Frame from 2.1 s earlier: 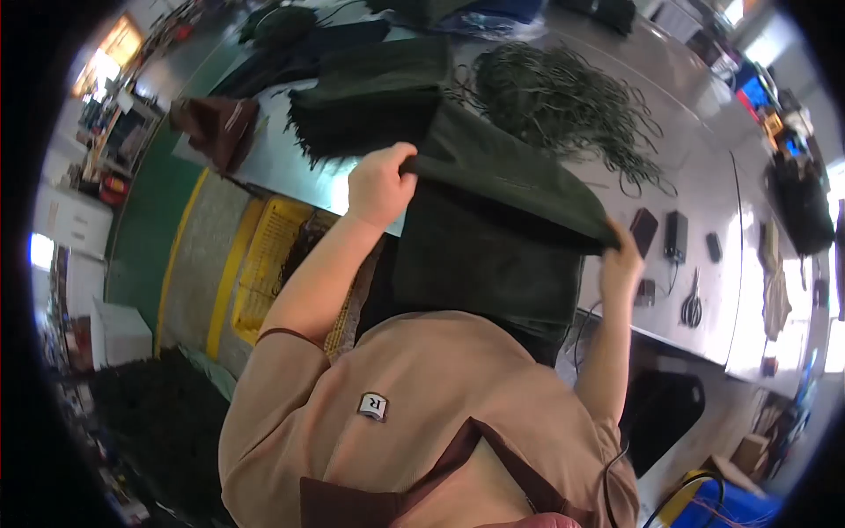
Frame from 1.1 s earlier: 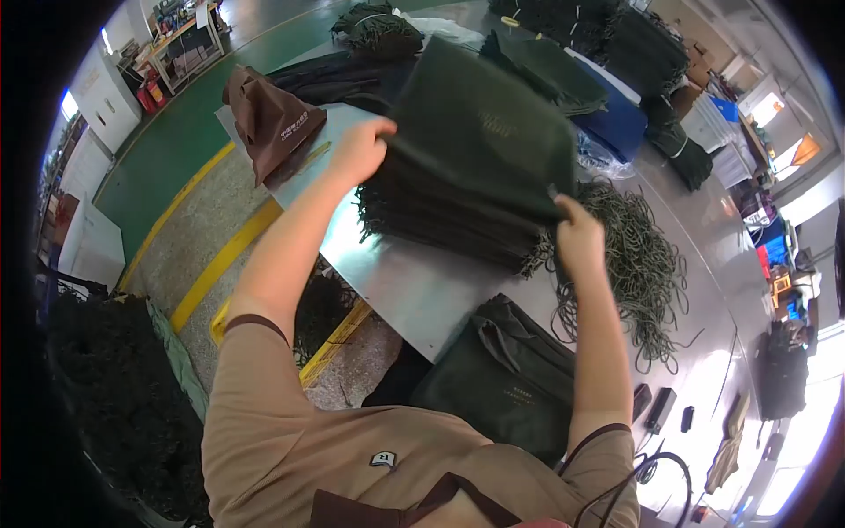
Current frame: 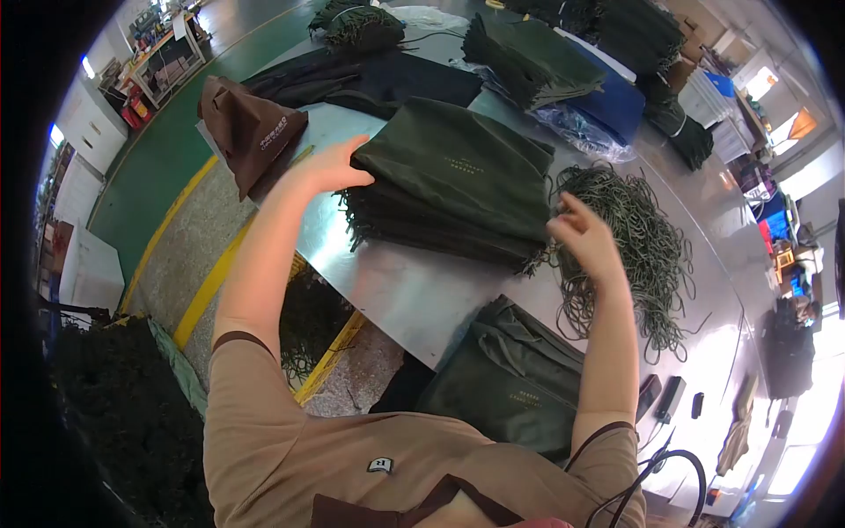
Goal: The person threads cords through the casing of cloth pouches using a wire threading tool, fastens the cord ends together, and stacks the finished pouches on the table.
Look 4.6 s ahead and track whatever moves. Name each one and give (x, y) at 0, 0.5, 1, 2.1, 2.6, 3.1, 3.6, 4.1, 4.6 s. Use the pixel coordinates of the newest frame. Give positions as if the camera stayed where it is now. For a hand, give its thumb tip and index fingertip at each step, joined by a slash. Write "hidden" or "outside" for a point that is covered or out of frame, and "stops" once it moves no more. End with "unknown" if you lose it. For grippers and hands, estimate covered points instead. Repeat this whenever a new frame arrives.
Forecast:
dark green cloth pouch: (456, 165) (470, 177) (471, 163) (449, 171) stops
wire threading tool: hidden (566, 152) hidden (628, 343) (627, 355) (677, 344) (639, 458) (610, 476) (600, 479)
olive green cord: hidden hidden hidden hidden hidden (656, 362) (628, 459) (608, 466) (604, 464)
left hand: (362, 171)/(366, 138) (431, 158)/(415, 132) (452, 117)/(442, 104) (506, 241)/(504, 196) (580, 383)/(586, 367) (641, 384)/(648, 371) (619, 471)/(627, 462) (599, 474)/(599, 474) (598, 472)/(598, 471)
right hand: (554, 224)/(566, 198) (549, 161)/(560, 168) (552, 118)/(554, 114) (642, 344)/(643, 343) (611, 331)/(611, 333) (667, 359)/(665, 359) (643, 472)/(642, 461) (611, 488)/(607, 478) (602, 490)/(593, 482)

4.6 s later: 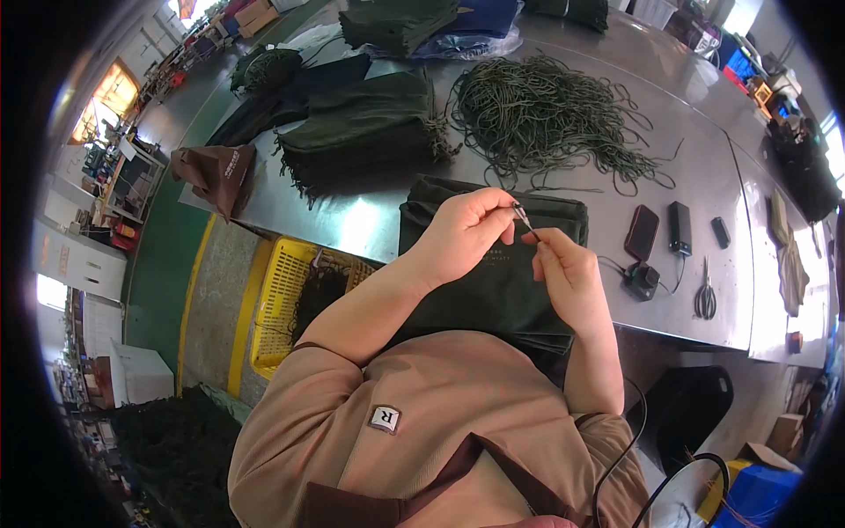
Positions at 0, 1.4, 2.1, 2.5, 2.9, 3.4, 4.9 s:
dark green cloth pouch: (495, 275) (495, 275) (498, 266) (490, 270) (472, 268) (471, 270) (496, 274)
wire threading tool: (531, 230) hidden (598, 280) (596, 263) (565, 285) (560, 287) (548, 308)
left hand: (510, 213)/(519, 218) (407, 238)/(409, 236) (565, 210)/(567, 189) (565, 248)/(566, 232) (546, 276)/(550, 269) (547, 284)/(547, 276) (509, 243)/(511, 250)
right hand: (545, 244)/(529, 240) (762, 340)/(762, 338) (597, 284)/(589, 278) (599, 271)/(599, 264) (566, 290)/(567, 288) (561, 297)/(563, 298) (559, 328)/(556, 311)

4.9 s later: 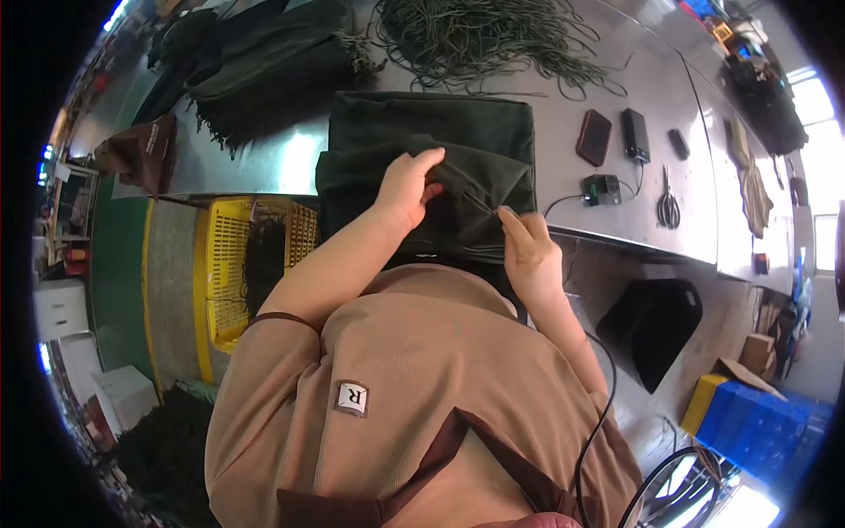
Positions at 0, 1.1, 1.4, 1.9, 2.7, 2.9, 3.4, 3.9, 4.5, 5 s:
dark green cloth pouch: (436, 191) (397, 182) (399, 174) (408, 164) (367, 14) outside (407, 61) (413, 69) (417, 84) (414, 115)
wire threading tool: (494, 211) hidden hidden hidden outside outside (613, 95) (545, 194) (513, 182) hidden
olive green cord: hidden hidden hidden hidden hidden outside (490, 141) (475, 127) hidden hidden
left hand: (437, 145)/(441, 153) (335, 148)/(362, 148) (327, 137)/(358, 136) (356, 120)/(386, 122) outside/(472, 12) outside (455, 107)/(455, 109) (462, 135)/(466, 125) (454, 112)/(457, 131) (476, 160)/(474, 179)
right hand: (510, 232)/(503, 213) (453, 218)/(431, 199) (458, 218)/(443, 203) (455, 215)/(449, 202) outside outside (534, 113)/(526, 115) (491, 140)/(496, 140) (489, 164)/(493, 150) (508, 196)/(508, 181)

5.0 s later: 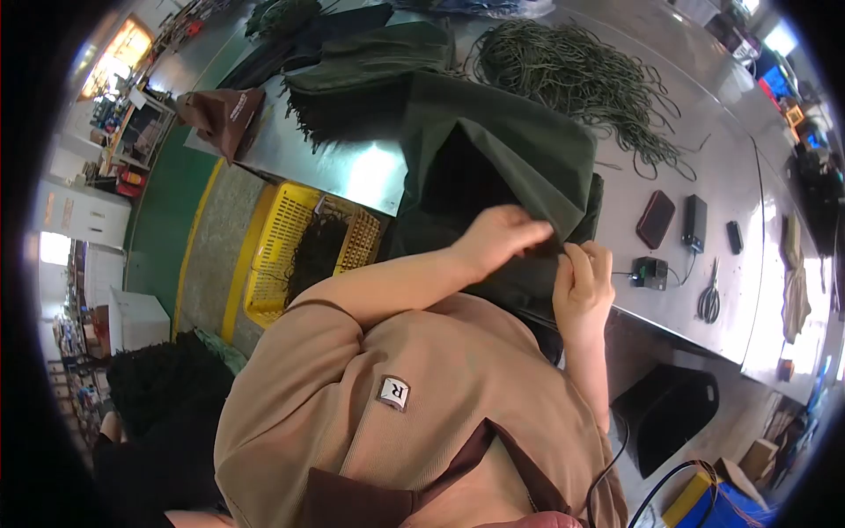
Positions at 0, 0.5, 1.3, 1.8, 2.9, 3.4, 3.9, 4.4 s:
dark green cloth pouch: (499, 161) (478, 168) (464, 164) (464, 157) (503, 145) (500, 153) (506, 150) (511, 186)
wire threading tool: hidden hidden hidden hidden hidden hidden (582, 105) (620, 170)
olive green cord: hidden hidden hidden hidden hidden hidden (539, 204) (560, 217)
left hand: (546, 220)/(539, 237) (498, 217)/(508, 219) (464, 191)/(478, 178) (427, 139)/(440, 142) (521, 198)/(509, 175) (484, 200)/(483, 172) (491, 205)/(492, 174) (501, 243)/(494, 240)
right hand: (566, 261)/(570, 247) (518, 266)/(508, 218) (536, 244)/(516, 215) (535, 256)/(514, 231) (515, 150)/(518, 139) (557, 105)/(553, 112) (585, 106)/(578, 101) (610, 159)/(606, 158)

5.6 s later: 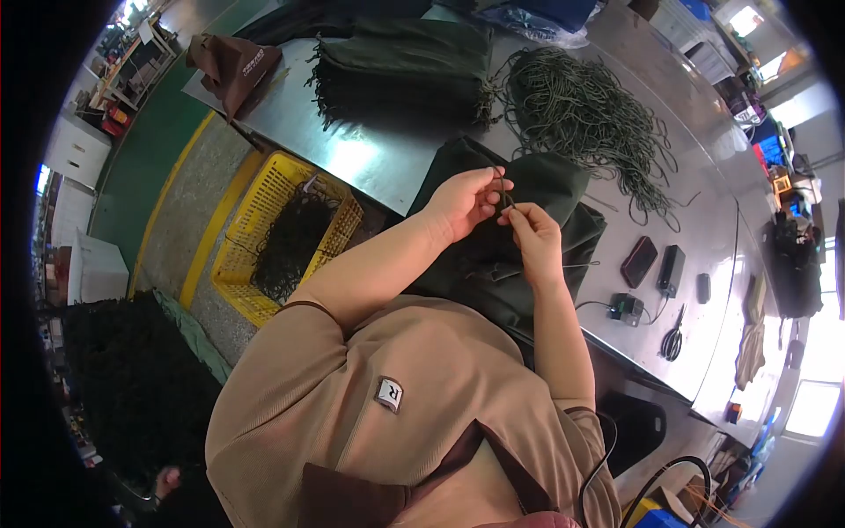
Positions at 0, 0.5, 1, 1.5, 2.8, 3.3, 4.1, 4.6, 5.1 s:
olive green cord: (504, 198) (523, 193) (527, 194) (535, 244) (499, 252) (524, 248) (521, 255) (524, 262) (528, 254)
left hand: (490, 169)/(503, 173) (522, 184)/(534, 186) (531, 190)/(543, 196) (543, 209)/(548, 208) (492, 241)/(502, 239) (518, 243)/(531, 237) (516, 252)/(515, 247) (517, 264)/(524, 261) (520, 251)/(516, 246)
right hand: (512, 211)/(505, 212) (534, 196)/(523, 192) (527, 206)/(525, 200) (562, 213)/(568, 199) (510, 255)/(502, 252) (536, 239)/(530, 241) (526, 254)/(527, 248) (531, 263)/(530, 257) (537, 251)/(535, 248)

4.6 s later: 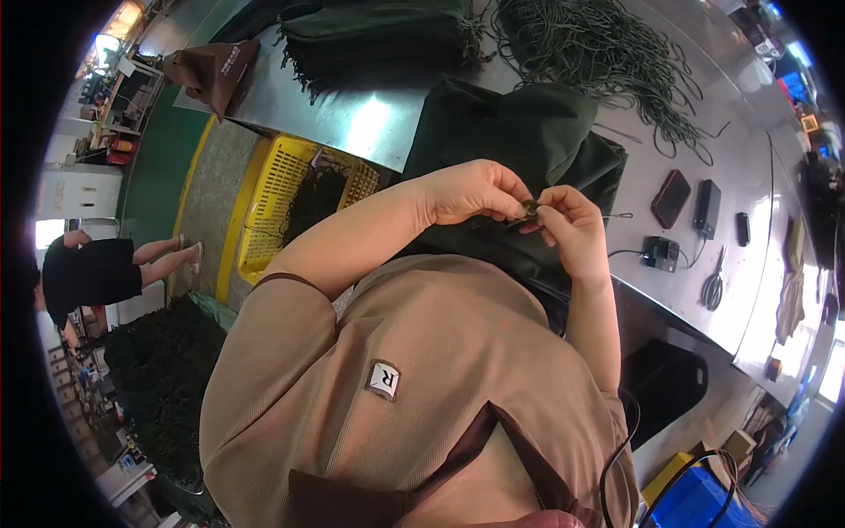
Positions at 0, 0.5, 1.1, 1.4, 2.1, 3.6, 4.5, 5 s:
dark green cloth pouch: (539, 145) (539, 145) (539, 145) (539, 145) (539, 145) (676, 111) (564, 142) (553, 41)
wire threading tool: (605, 216) (604, 214) (604, 213) (595, 209) (568, 216) hidden hidden hidden
olive green cord: (528, 211) (533, 202) (524, 197) (522, 202) (513, 193) hidden hidden hidden
left hand: (519, 214)/(528, 210) (522, 200)/(518, 194) (513, 188)/(511, 183) (506, 186)/(512, 172) (485, 178)/(484, 172) outside (466, 65)/(450, 52) outside
right hand: (537, 211)/(535, 205) (543, 197)/(540, 195) (544, 200)/(542, 196) (543, 202)/(543, 198) (608, 214)/(599, 218) (742, 166)/(748, 167) (673, 196)/(682, 182) (697, 178)/(704, 150)

